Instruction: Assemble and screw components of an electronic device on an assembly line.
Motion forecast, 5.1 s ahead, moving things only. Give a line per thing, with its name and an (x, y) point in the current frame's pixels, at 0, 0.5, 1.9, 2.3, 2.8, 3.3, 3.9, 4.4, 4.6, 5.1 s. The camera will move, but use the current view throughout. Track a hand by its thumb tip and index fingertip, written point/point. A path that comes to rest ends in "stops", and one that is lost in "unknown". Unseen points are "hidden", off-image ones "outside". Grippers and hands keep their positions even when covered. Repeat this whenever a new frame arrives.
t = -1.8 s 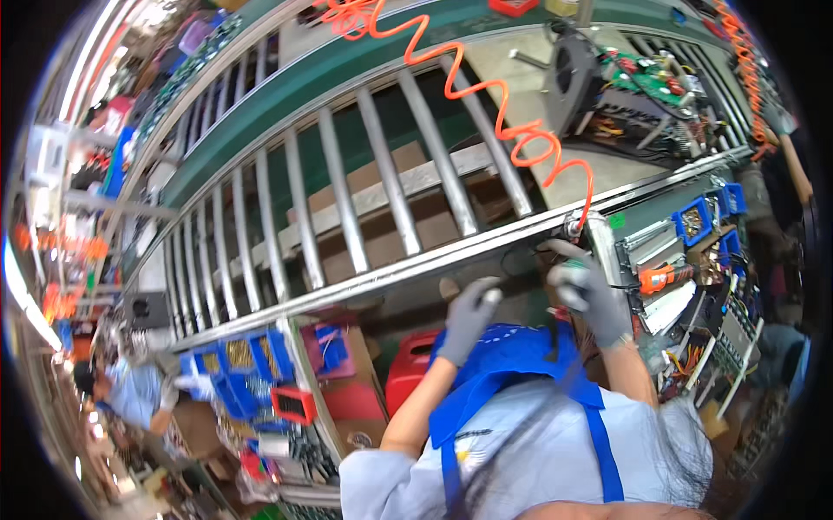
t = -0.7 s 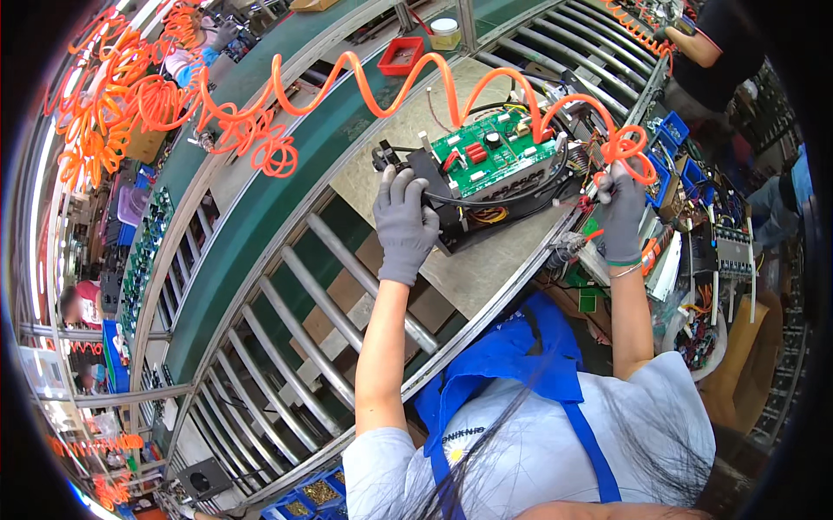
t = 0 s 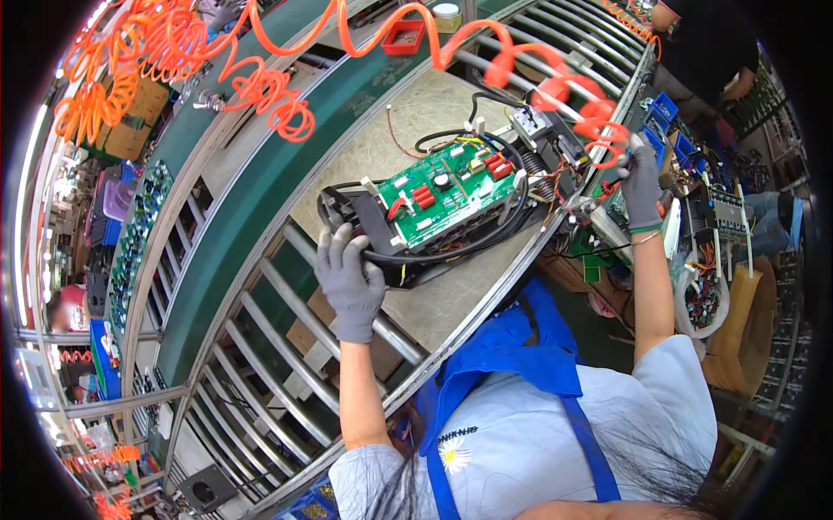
black electronic device chassis with green board: (449, 201) (378, 290) (355, 315) stops
gray square pallet board: (440, 208) (380, 266) (382, 267) (369, 274) stops
small green circuit board with wire lead: (625, 159) (518, 245) (516, 268) (478, 297) (462, 291) (502, 264) (511, 285) (483, 318) (500, 278) (483, 274)
orange coiled air hose: (501, 58) (443, 142) stops
left hand: (363, 264)/(362, 239) (299, 359)/(273, 341) (365, 275)/(357, 251) (473, 329)/(466, 318) (474, 320)/(462, 311) (479, 284)/(473, 281) (450, 286)/(441, 277) (401, 382)/(412, 375) (379, 407)/(389, 395) (505, 317)/(483, 293)
right hand: (636, 142)/(633, 134) (502, 243)/(533, 193) (505, 254)/(501, 243) (468, 291)/(461, 286) (460, 298)/(463, 290) (499, 269)/(493, 267) (512, 286)/(509, 282) (489, 330)/(472, 324) (500, 286)/(492, 277) (498, 261)/(473, 247)

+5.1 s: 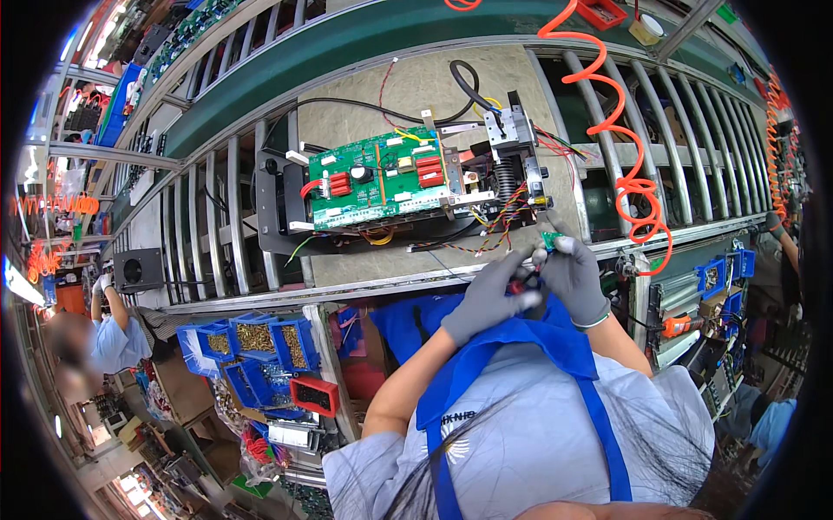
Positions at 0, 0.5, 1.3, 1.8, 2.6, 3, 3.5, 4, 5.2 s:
rectangular silver metal plate: hidden hidden (281, 432) (278, 441) (251, 399) (498, 249) (474, 174) (468, 159) (465, 164)
orange coiled air hose: (608, 110) (608, 110) (608, 110) (608, 110) (608, 110) (608, 110) (608, 110) (608, 110) outside
left hand: (531, 293)/(527, 257) (486, 261)/(478, 248) (408, 359)/(397, 355) (298, 423)/(288, 439) (271, 410)/(266, 405) (481, 308)/(484, 296) (485, 212)/(488, 218) (460, 214)/(473, 220) (326, 391)/(318, 392)
right hand: (563, 242)/(550, 213) (548, 225)/(559, 212) (584, 152)/(583, 128) (521, 172)/(520, 132) (369, 277)/(347, 237) (534, 210)/(528, 160) (581, 179)/(583, 133) (577, 273)/(572, 263) (707, 225)/(701, 218)

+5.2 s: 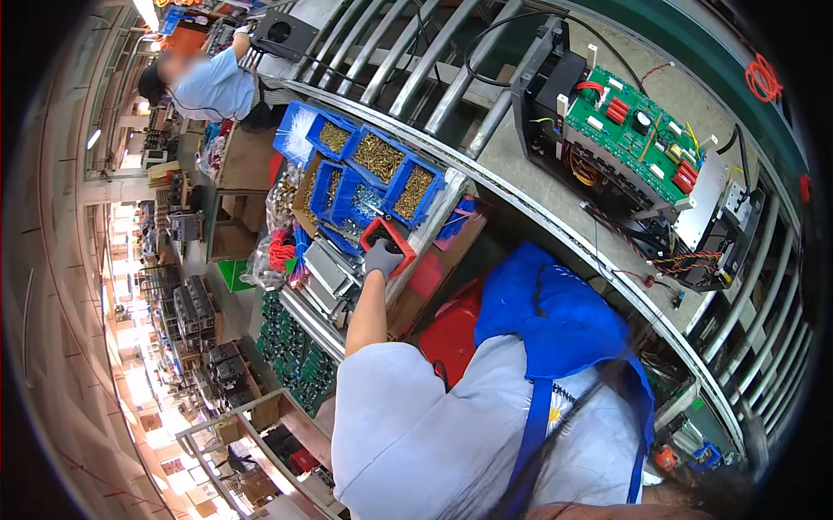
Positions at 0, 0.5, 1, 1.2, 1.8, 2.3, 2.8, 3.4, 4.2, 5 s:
pneumatic screwdriver: hidden (787, 355) (768, 380) (749, 416) (764, 409) (772, 380) (774, 363) (779, 356) (779, 302) (776, 260)
handful of small black screws: (381, 243) (379, 256) (460, 217) (621, 264) (666, 283) (665, 272) (668, 258) (678, 259) hidden hidden
left hand: (393, 252)/(385, 246) (375, 247)/(377, 240) (442, 208)/(459, 200) (623, 246)/(633, 245) (671, 271)/(682, 272) (668, 249)/(671, 266) (667, 238)/(672, 253) (680, 238)/(678, 255) (679, 232)/(675, 245) (676, 235)/(674, 248)

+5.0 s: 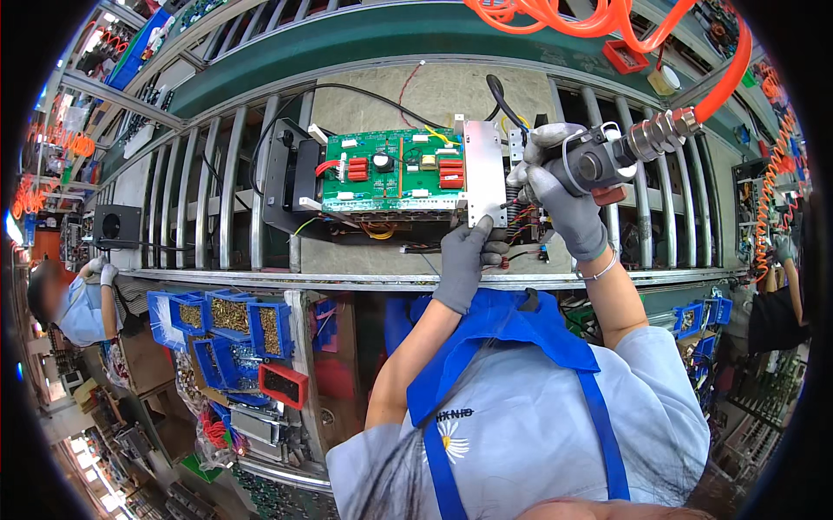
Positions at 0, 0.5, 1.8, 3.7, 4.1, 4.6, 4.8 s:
pneumatic screwdriver: (588, 164) (582, 158) (628, 223) (570, 166) (546, 152) (617, 203) (640, 222)
orange coiled air hose: (605, 18) (602, 18) (686, 56) (598, 1) (541, 0) (654, 10) (687, 47)
left hand: (487, 219)/(496, 228) (485, 219)/(493, 226) (471, 240)/(486, 231) (456, 247)/(473, 240) (464, 248)/(475, 236) (453, 232)/(479, 232) (467, 228)/(489, 226)
right hand: (528, 170)/(534, 137) (526, 166)/(530, 132) (592, 235)/(594, 170) (503, 179)/(504, 132) (489, 173)/(490, 136) (571, 219)/(570, 142) (596, 236)/(599, 160)

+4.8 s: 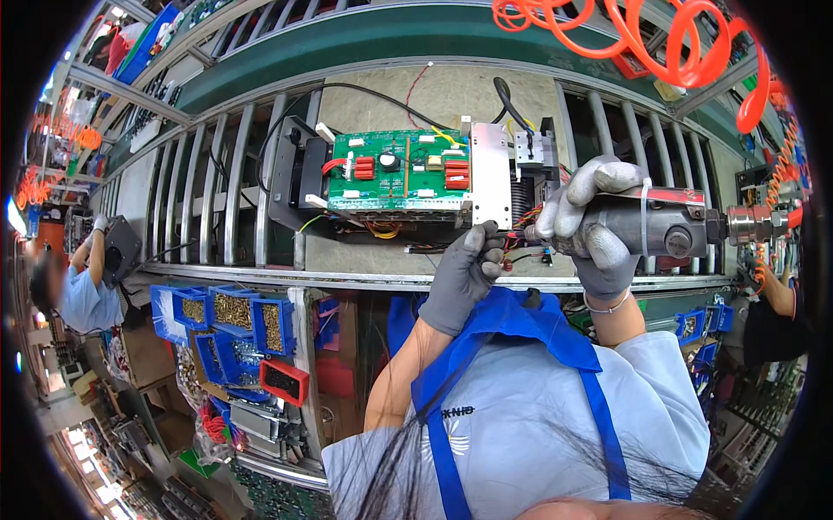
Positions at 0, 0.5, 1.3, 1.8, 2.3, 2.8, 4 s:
pneumatic screwdriver: (642, 225) (658, 215) (562, 86) (542, 60) (657, 206) (653, 211) (508, 58)
orange coiled air hose: (690, 52) (705, 55) outside (505, 0) (682, 25) (694, 36) outside
handful of small black screws: (491, 237) (497, 233) hidden hidden (476, 214) (481, 223) hidden
left hand: (471, 229)/(493, 228) (479, 222)/(503, 226) (478, 240)/(496, 237) (486, 242)/(498, 226) (455, 217)/(475, 211) (460, 216)/(478, 209) (438, 259)/(452, 245)
right hand: (598, 238)/(602, 163) (622, 225)/(621, 154) (518, 88)/(521, 62) (506, 72)/(505, 47) (621, 220)/(625, 132) (617, 225)/(621, 142) (472, 70)/(470, 48)

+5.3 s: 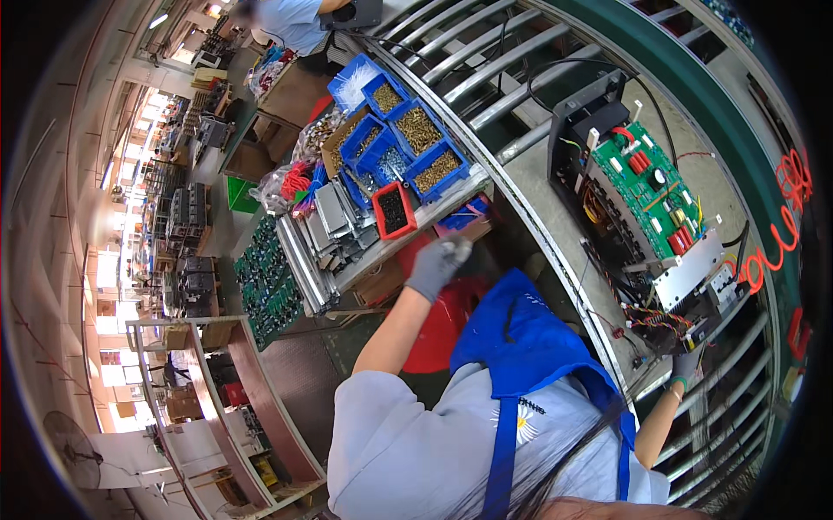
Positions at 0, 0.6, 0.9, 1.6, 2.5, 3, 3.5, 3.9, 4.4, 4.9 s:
long green circuit board: hidden hidden hidden hidden (628, 142) (672, 241) (684, 275) (679, 274) stops
left hand: (446, 248)/(454, 238) (375, 200)/(368, 203) (378, 166)/(346, 156) (420, 139)/(393, 125) (549, 93)/(604, 129) (628, 246)/(633, 264) (659, 319)/(660, 311) (648, 313)/(639, 326) (654, 298)/(644, 313) (653, 302)/(645, 317)
right hand: (684, 337)/(698, 329) (744, 287)/(764, 276) (744, 228)/(764, 213) unknown

